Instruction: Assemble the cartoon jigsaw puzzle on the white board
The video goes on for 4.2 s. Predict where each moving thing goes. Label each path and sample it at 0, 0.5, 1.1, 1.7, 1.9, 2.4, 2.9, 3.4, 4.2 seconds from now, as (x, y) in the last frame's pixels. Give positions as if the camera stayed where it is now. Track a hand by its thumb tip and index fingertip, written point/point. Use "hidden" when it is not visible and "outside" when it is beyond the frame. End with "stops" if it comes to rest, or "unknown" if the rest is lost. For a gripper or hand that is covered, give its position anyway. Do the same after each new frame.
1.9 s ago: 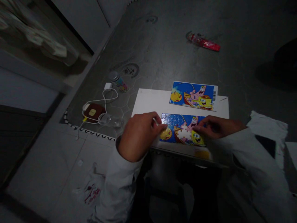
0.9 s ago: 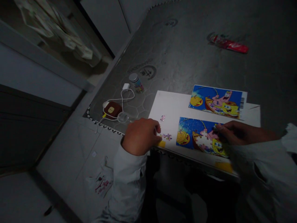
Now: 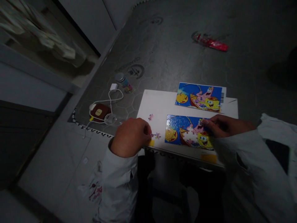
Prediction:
pink and yellow jigsaw piece: (152, 134) (189, 128) (197, 127) (190, 130) (190, 130) (190, 131) (192, 132) (196, 132) (196, 131)
left hand: (145, 136)/(148, 137) (186, 132)/(188, 128) (190, 136)/(195, 125) (186, 135)/(190, 126) (186, 135)/(189, 126) (188, 134)/(189, 128) (186, 137)/(188, 130) (194, 135)/(194, 135) (192, 133)/(195, 133)
right hand: (203, 119)/(206, 126) (193, 126)/(192, 129) (196, 126)/(193, 129) (202, 123)/(199, 124) (202, 122)/(199, 124) (202, 122)/(199, 124) (197, 130)/(198, 129) stops

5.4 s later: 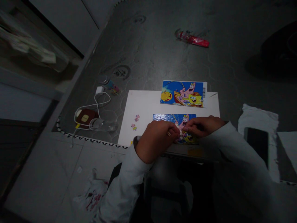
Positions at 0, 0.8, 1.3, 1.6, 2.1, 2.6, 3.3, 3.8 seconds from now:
left hand: (177, 136)/(178, 136) (174, 135)/(172, 134) (180, 138)/(181, 128) (180, 137)/(180, 131) (180, 135)/(181, 131) (179, 131)/(182, 131) (178, 132)/(179, 131) (177, 129)/(181, 127)
right hand: (181, 127)/(183, 130) (179, 128)/(182, 128) (183, 128)/(185, 127) (184, 130)/(186, 130) (185, 131)/(185, 130) (185, 131)/(185, 130) (188, 137)/(190, 137) (188, 136)/(189, 135)

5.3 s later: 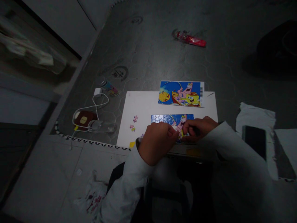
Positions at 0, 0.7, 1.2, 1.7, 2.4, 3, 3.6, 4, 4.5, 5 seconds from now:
pink and yellow jigsaw piece: (178, 132) (179, 131) (179, 133) (175, 131) (180, 131) (170, 130) (171, 132) (177, 132) (176, 134) (147, 129)
left hand: (174, 132)/(171, 141) (176, 132)/(173, 140) (176, 133)/(172, 139) (170, 132)/(172, 131) (178, 137)/(179, 133) (166, 130)/(168, 129) (168, 132)/(170, 132) (174, 133)/(175, 133) (174, 134)/(172, 138) (142, 125)/(144, 129)

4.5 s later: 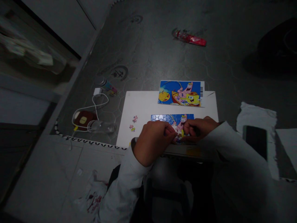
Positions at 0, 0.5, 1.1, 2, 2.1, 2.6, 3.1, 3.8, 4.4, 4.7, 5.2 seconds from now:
pink and yellow jigsaw piece: (176, 134) (147, 129) (141, 130) stops
pink and yellow-green jigsaw piece: (132, 128) (131, 128) (131, 127) (178, 128) (180, 129) stops
left hand: (174, 134)/(172, 138) (142, 125)/(144, 129) (133, 130)/(130, 127) (175, 128)/(176, 129) (178, 129)/(178, 130) (180, 131)/(181, 132) (180, 131)/(178, 132) (165, 123)/(166, 119) (134, 122)/(134, 120) (133, 128)/(133, 123) (133, 122)/(136, 118)
right hand: (185, 137)/(187, 134) (184, 138)/(188, 134) (181, 137)/(190, 135) (183, 137)/(187, 134) (184, 137)/(187, 134) (184, 137)/(186, 134) (185, 137)/(187, 134) (184, 137)/(187, 135) (179, 131)/(192, 133) (176, 131)/(192, 133) (177, 130)/(192, 133)

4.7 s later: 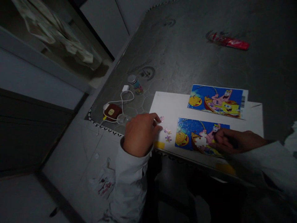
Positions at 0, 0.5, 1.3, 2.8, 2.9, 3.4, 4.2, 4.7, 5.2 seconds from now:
pink jigsaw piece: (161, 118) (161, 117) (191, 122) (205, 133) (206, 133) (203, 133) stops
left hand: (158, 127)/(159, 123) (159, 121)/(162, 118) (188, 123)/(190, 125) (201, 131)/(205, 132) (202, 131)/(205, 133) (200, 131)/(203, 128) (199, 137)/(203, 135) (193, 131)/(197, 130) (198, 130)/(200, 129)
right hand: (206, 139)/(223, 145) (206, 138)/(223, 145) (207, 141)/(220, 144) (208, 141)/(218, 143) (208, 141)/(218, 144) (208, 141)/(217, 144) (209, 142)/(218, 144) (207, 141)/(217, 143) (206, 141)/(214, 143)

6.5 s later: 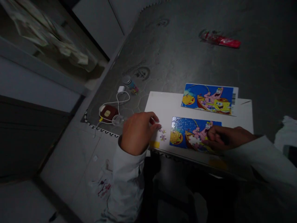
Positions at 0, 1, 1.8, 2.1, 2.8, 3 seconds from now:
pink and yellow jigsaw piece: (163, 131) (162, 127) (175, 120) (193, 127) (199, 132) (200, 136)
left hand: (158, 125)/(159, 122) (160, 126)/(162, 126) (170, 122)/(174, 120) (191, 125)/(194, 125) (194, 133)/(196, 133) (195, 136)/(196, 137)

